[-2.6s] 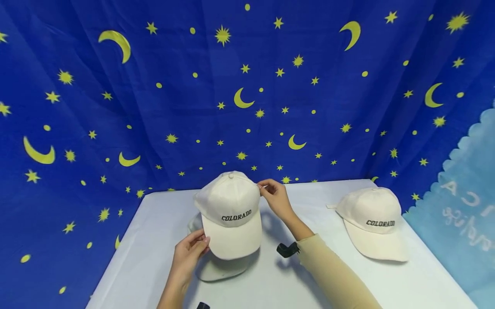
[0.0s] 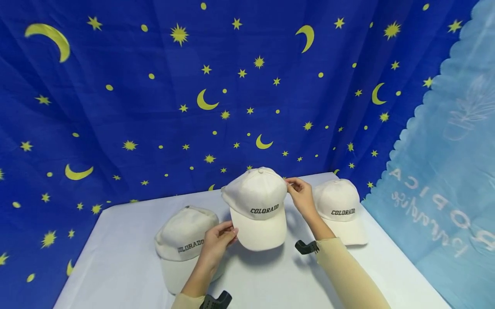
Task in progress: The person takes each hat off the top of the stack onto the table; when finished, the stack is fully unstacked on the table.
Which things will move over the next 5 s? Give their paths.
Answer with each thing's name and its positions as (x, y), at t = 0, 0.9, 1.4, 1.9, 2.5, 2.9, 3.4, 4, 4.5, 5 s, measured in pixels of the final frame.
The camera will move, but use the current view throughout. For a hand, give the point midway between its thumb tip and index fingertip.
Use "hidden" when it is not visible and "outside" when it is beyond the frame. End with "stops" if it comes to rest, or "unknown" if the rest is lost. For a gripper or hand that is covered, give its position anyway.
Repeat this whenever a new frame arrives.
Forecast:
cream COLORADO baseball cap: (258, 209) (276, 208) (284, 209) (287, 212) (290, 214) stops
left hand: (234, 226) (253, 225) (261, 227) (265, 229) (267, 230) stops
right hand: (283, 183) (301, 184) (308, 187) (311, 188) (314, 193) stops

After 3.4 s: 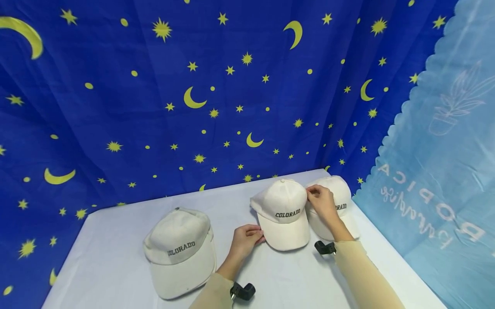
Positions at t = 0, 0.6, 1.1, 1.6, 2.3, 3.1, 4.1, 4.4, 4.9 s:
left hand: (261, 232) (262, 233) (262, 230) (261, 229) (255, 226) (200, 233) (141, 269) (142, 272) (144, 274)
right hand: (304, 192) (304, 192) (303, 193) (303, 193) (298, 179) (242, 181) (203, 209) (200, 214) (199, 217)

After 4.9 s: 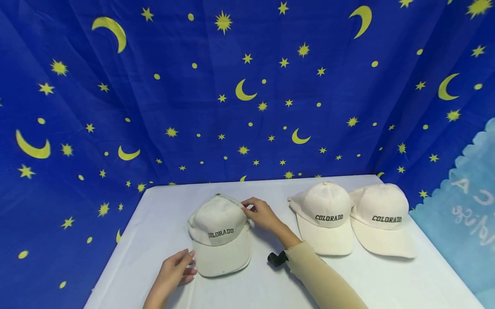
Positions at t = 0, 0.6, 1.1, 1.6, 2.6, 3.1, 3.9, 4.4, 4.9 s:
grayish creased COLORADO baseball cap: (220, 233) (217, 235) (212, 236) (211, 231) (232, 214) (246, 214) (264, 212) (266, 215) (267, 220)
left hand: (188, 251) (189, 250) (182, 249) (181, 247) (202, 228) (217, 227) (233, 223) (239, 230) (242, 233)
right hand: (239, 207) (234, 209) (231, 211) (232, 203) (256, 185) (270, 182) (288, 184) (289, 188) (290, 194)

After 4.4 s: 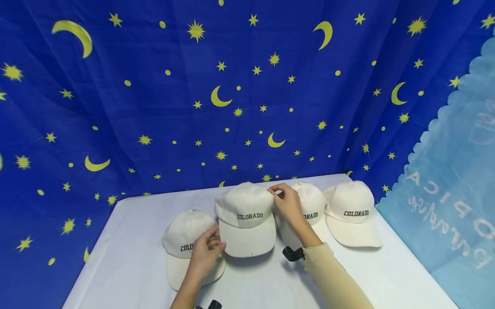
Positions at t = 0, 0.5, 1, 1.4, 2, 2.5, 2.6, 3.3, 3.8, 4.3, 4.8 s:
grayish creased COLORADO baseball cap: (246, 218) (247, 222) (250, 224) stops
left hand: (219, 236) (222, 238) (226, 239) (227, 239) (228, 240) (229, 240) (229, 240) (228, 240) (217, 237) (200, 256) (194, 269)
right hand: (267, 190) (268, 196) (270, 197) (272, 200) (272, 201) (273, 200) (273, 200) (270, 193) (251, 192) (215, 208) (202, 224)

